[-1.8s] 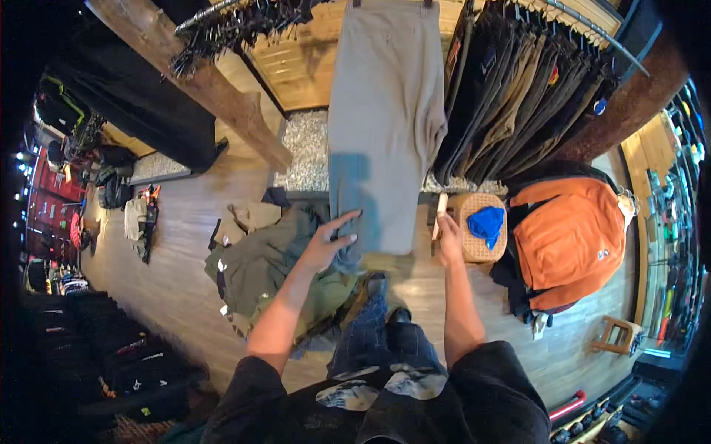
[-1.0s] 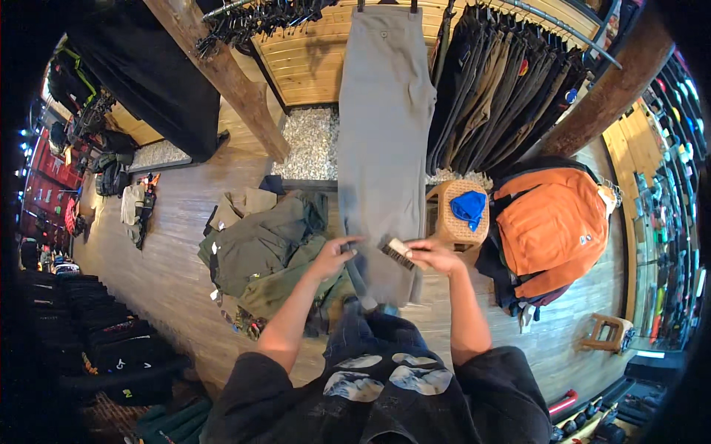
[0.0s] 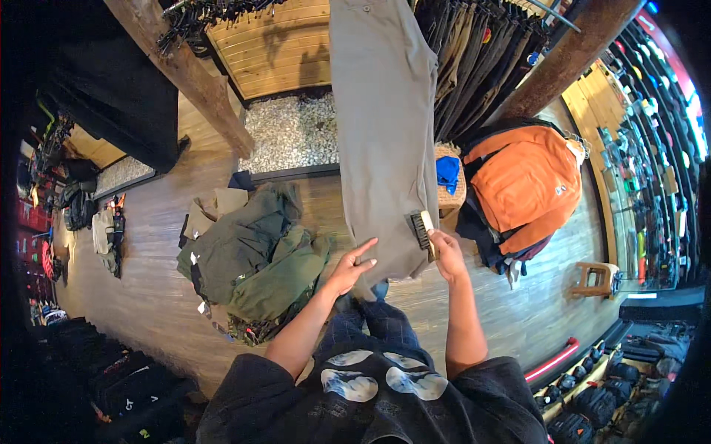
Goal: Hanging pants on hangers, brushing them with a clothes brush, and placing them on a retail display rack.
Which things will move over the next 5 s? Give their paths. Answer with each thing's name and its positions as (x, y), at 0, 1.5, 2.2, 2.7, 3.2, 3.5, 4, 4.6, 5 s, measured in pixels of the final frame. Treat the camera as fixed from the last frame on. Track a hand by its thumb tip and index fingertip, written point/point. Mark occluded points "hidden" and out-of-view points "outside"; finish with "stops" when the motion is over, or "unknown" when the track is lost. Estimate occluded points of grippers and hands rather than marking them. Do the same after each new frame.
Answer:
grey pants on clip hanger: (384, 128) (356, 130) (352, 125) (343, 137) (351, 148) (347, 145) (351, 148) (353, 127) (362, 85)
wooden clothes brush: (423, 233) (395, 135) (407, 168) (383, 242) (403, 241) (346, 283) (395, 239) (396, 253) (392, 169)
left hand: (372, 262)/(375, 243) (351, 273)/(354, 252) (343, 268)/(347, 247) (332, 263)/(338, 241) (340, 281)/(346, 257) (342, 293)/(352, 261) (344, 296)/(354, 263) (348, 300)/(358, 269) (352, 256)/(364, 238)
right hand: (431, 233)/(425, 233) (384, 151)/(388, 145) (393, 180)/(397, 175) (393, 241)/(381, 241) (410, 240)/(401, 240) (369, 287)/(374, 281) (390, 250)/(395, 243) (393, 252)/(396, 253) (396, 171)/(401, 167)

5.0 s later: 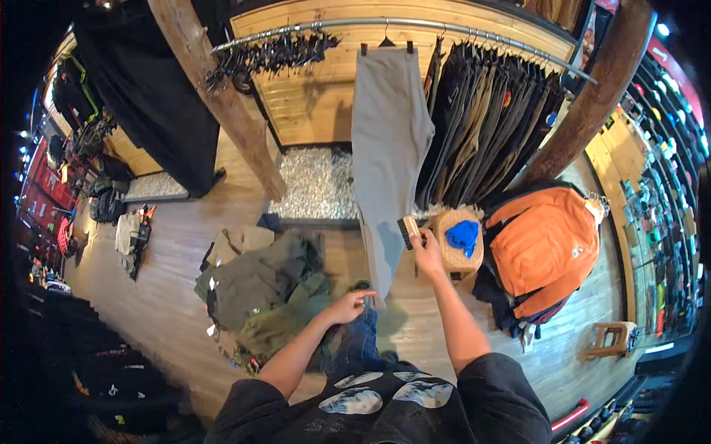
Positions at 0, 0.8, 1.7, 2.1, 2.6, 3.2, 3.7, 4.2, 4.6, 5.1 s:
grey pants on clip hanger: (389, 150) (383, 89) (379, 104) (378, 90) (376, 106) (369, 126) (371, 154) (361, 149) (362, 152) (370, 140)
wooden clothes brush: (410, 232) (424, 168) (396, 131) (386, 112) (391, 134) (398, 191) (410, 204) (396, 124) (362, 123) (335, 107)
left hand: (363, 309)/(376, 293) (391, 51)/(385, 54) (380, 58)/(382, 61) (378, 58)/(379, 60) (349, 125)/(336, 109) (341, 172)/(338, 171) (353, 227)/(354, 218) (354, 227)/(355, 226) (355, 232)/(352, 234) (361, 230)/(358, 235)
right hand: (413, 235)/(419, 231) (423, 170)/(426, 171) (401, 137)/(403, 130) (391, 116)/(396, 108) (394, 139)/(395, 134) (401, 191)/(401, 192) (411, 209)/(412, 209) (395, 140)/(399, 133) (379, 124)/(382, 117) (341, 114)/(346, 108)

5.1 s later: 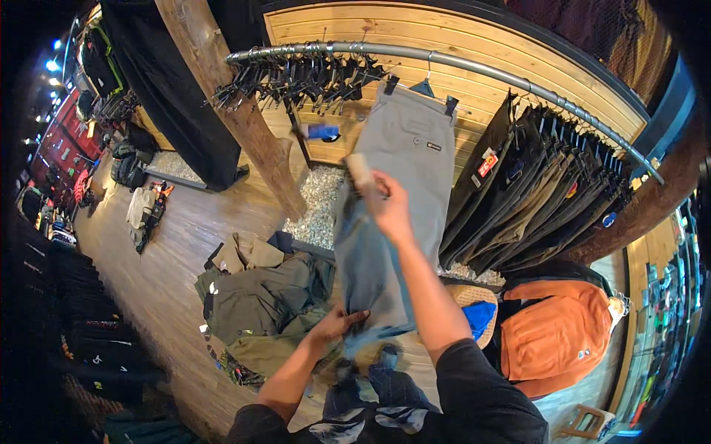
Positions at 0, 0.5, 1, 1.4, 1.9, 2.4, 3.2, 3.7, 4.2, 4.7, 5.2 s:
grey pants on clip hanger: (400, 211) (409, 204) (404, 208) (404, 201) (425, 162) (415, 167) (402, 152) (406, 158) (398, 156) (389, 182) (395, 228)
wooden clothes brush: (361, 173) (457, 131) (413, 132) (442, 149) (452, 152) (419, 138) (433, 113) (447, 129) (428, 189) (433, 230) (410, 297)
left hand: (364, 314)/(361, 316) (370, 314)/(368, 318) (370, 323)/(368, 325) (369, 298)/(366, 280) (397, 145)/(383, 123) (396, 152)/(396, 144) (399, 146)/(405, 139) (393, 144)/(399, 137) (378, 206)/(373, 201) (357, 228)/(361, 226) (353, 274)/(374, 284)
right hand: (366, 186)/(375, 176) (446, 145)/(455, 140) (421, 144)/(430, 132) (447, 149)/(446, 147) (460, 153)/(455, 150) (422, 149)/(433, 138) (430, 122)/(441, 120) (444, 135)/(450, 134) (437, 183)/(428, 187) (432, 226)/(426, 230) (409, 279)/(401, 283)

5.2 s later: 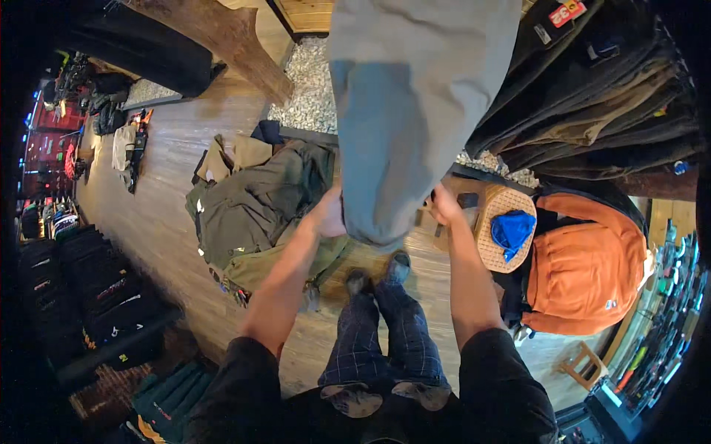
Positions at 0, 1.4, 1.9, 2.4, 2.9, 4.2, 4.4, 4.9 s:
grey pants on clip hanger: (409, 100) (365, 178) (375, 229) (417, 313) (413, 300) (436, 283) (416, 285) (417, 295)
wooden clothes brush: (431, 200) (372, 329) (404, 329) (445, 360) (433, 342) (401, 360) (400, 367) (444, 339)
left hand: (346, 171)/(379, 185) (343, 298)/(349, 284) (340, 323)/(346, 304) (376, 359)/(380, 340) (380, 356)/(386, 340) (381, 343)/(377, 335) (380, 344)/(379, 334) (388, 347)/(388, 337)
right hand: (429, 174)/(418, 179) (384, 318)/(390, 310) (422, 311)/(404, 305) (451, 352)/(445, 346) (416, 343)/(420, 337) (411, 349)/(408, 336) (416, 362)/(426, 351) (429, 327)/(436, 322)

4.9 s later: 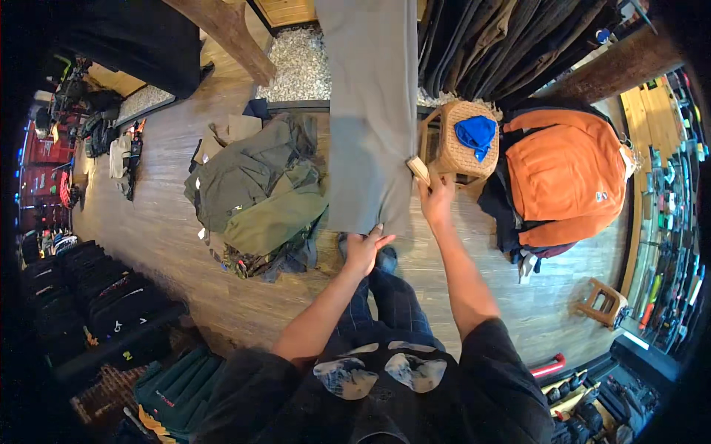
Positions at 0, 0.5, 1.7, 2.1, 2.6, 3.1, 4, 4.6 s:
grey pants on clip hanger: (372, 100) (370, 92) outside outside outside outside outside outside
wooden clothes brush: (419, 171) (400, 172) (456, 148) (461, 154) (460, 147) (458, 140) stops
left hand: (378, 226)/(376, 218) (373, 228)/(372, 218) (377, 121)/(382, 119) (352, 83)/(357, 83) outside outside outside outside
right hand: (409, 188)/(414, 181) (398, 192)/(401, 179) (448, 159)/(458, 154) (457, 169)/(473, 163) outside outside outside outside

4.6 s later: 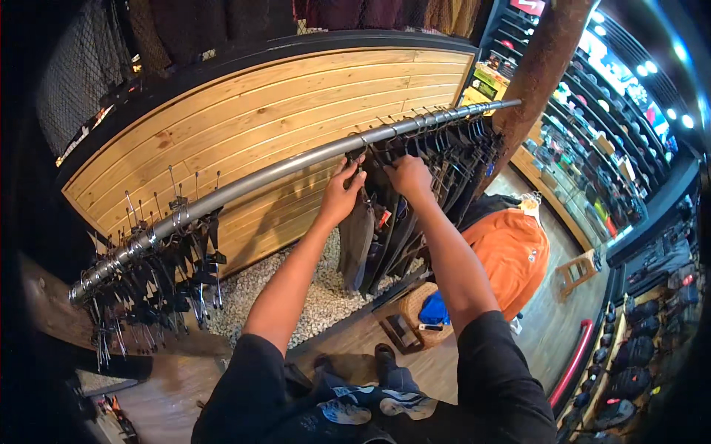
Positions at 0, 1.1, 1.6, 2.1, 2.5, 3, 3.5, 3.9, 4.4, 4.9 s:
grey pants on clip hanger: (357, 228) (349, 210) stops
olive green pants: (336, 439) (336, 439) (336, 439) (336, 439) outside outside (266, 437) (264, 383) (316, 365) (292, 361)
left hand: (365, 175)/(360, 159) (280, 378)/(272, 370) outside outside outside outside outside (277, 426)/(245, 425) (286, 421)/(264, 406) (249, 408)/(238, 392)
right hand: (387, 168)/(398, 168) (308, 324)/(300, 316) outside/(285, 443) outside outside outside outside (305, 420)/(279, 412) (327, 373)/(291, 355) (303, 378)/(279, 355)

